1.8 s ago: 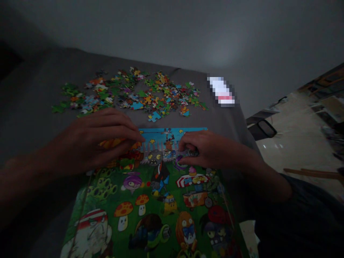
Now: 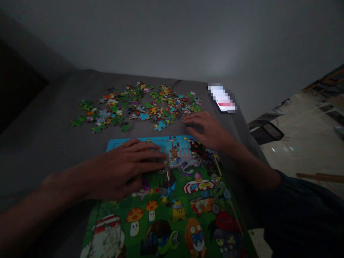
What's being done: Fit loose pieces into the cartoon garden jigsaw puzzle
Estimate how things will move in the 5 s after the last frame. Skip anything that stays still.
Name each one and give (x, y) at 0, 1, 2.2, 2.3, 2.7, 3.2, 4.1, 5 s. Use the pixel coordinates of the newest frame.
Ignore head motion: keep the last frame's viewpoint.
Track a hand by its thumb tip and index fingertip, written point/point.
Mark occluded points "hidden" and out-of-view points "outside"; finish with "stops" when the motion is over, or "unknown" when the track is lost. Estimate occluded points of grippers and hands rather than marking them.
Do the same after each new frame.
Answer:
left hand: (143, 175)/(167, 169) (145, 165)/(163, 170) (141, 166)/(167, 174) (141, 166)/(167, 174) (142, 168)/(167, 176) (141, 162)/(165, 169) (142, 165)/(166, 174) (140, 164)/(165, 174)
right hand: (188, 129)/(181, 126) (187, 130)/(181, 127) (187, 131)/(181, 128) (188, 131)/(181, 128) (187, 131)/(181, 128) (185, 132)/(178, 127) (172, 141)/(165, 132) (174, 140)/(167, 134)

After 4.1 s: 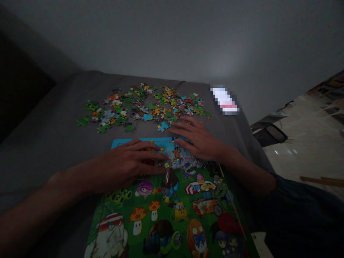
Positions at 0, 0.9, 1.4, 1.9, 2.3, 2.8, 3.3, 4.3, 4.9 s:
light blue puzzle piece: (163, 127) (163, 127) (163, 127) (163, 127) (164, 125) (177, 151) (174, 141) hidden hidden
left hand: (145, 165)/(168, 174) (144, 164)/(168, 174) (142, 152)/(159, 157) (112, 110)/(116, 106) (104, 108)/(115, 107) (126, 122)/(133, 122) (127, 122)/(134, 123) (129, 124)/(137, 126) (139, 137)/(147, 134)
right hand: (175, 142)/(167, 133) (176, 141)/(170, 134) (176, 141)/(168, 132) (168, 131)/(160, 124) (166, 125)/(166, 127) (182, 152)/(171, 149) (178, 142)/(166, 134) (165, 160)/(155, 152) (170, 156)/(161, 152)

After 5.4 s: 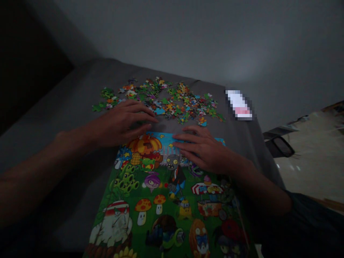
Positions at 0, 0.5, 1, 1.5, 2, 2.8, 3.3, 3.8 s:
green puzzle piece: (141, 119) (141, 119) (150, 130) (161, 143) (173, 157) (189, 150) stops
left hand: (152, 126)/(158, 125) (135, 109)/(140, 106) (147, 123)/(147, 114) (169, 158)/(179, 140) (174, 165)/(171, 150) (157, 134)/(167, 127) (159, 133)/(159, 133) (157, 131)/(157, 136)
right hand: (181, 152)/(172, 148) (190, 140)/(180, 133) (195, 136)/(186, 134) (193, 147)/(176, 140) (191, 159)/(171, 155) (196, 152)/(190, 149) (194, 148)/(191, 153) (196, 147)/(191, 151)

